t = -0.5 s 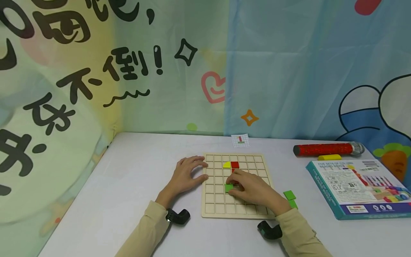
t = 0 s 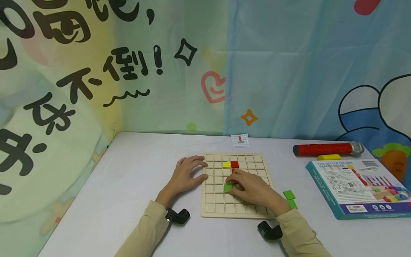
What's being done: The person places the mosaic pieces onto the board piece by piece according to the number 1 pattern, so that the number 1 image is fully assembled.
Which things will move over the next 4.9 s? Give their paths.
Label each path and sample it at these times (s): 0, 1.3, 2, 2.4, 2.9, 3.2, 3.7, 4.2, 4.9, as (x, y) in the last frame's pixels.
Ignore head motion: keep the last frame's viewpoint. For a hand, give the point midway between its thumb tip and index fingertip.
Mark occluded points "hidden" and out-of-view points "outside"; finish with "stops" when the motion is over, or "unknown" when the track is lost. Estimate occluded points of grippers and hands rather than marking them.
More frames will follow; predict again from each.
green square mosaic tile: (289, 195) (286, 191) (283, 183) (283, 181) (282, 180) (282, 179) (279, 177) (276, 174) (270, 172)
right hand: (232, 186) (285, 186) (282, 182) (283, 182) (281, 182) (281, 181) (279, 177) (275, 174) (269, 172)

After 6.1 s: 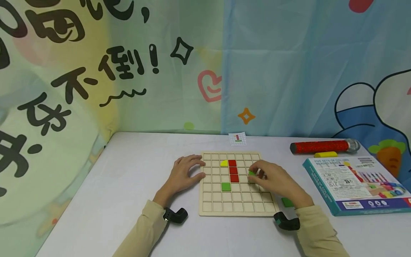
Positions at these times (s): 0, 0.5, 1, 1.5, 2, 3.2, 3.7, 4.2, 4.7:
green square mosaic tile: (252, 173) (244, 177) (238, 182) (237, 183) (236, 186) stops
right hand: (252, 174) (245, 178) (240, 183) (238, 184) (238, 186) (250, 180) (267, 182) (281, 191) (285, 201)

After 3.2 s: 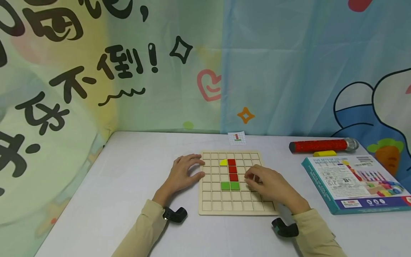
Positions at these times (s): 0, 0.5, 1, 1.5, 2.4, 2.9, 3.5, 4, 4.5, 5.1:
green square mosaic tile: (287, 202) (287, 202) (287, 202) (288, 200) (287, 197) (283, 195) (279, 195) (273, 191) (268, 187) (263, 185)
right hand: (250, 179) (266, 181) (280, 190) (284, 200) (284, 198) (281, 195) (277, 194) (272, 190) (267, 186) (262, 186)

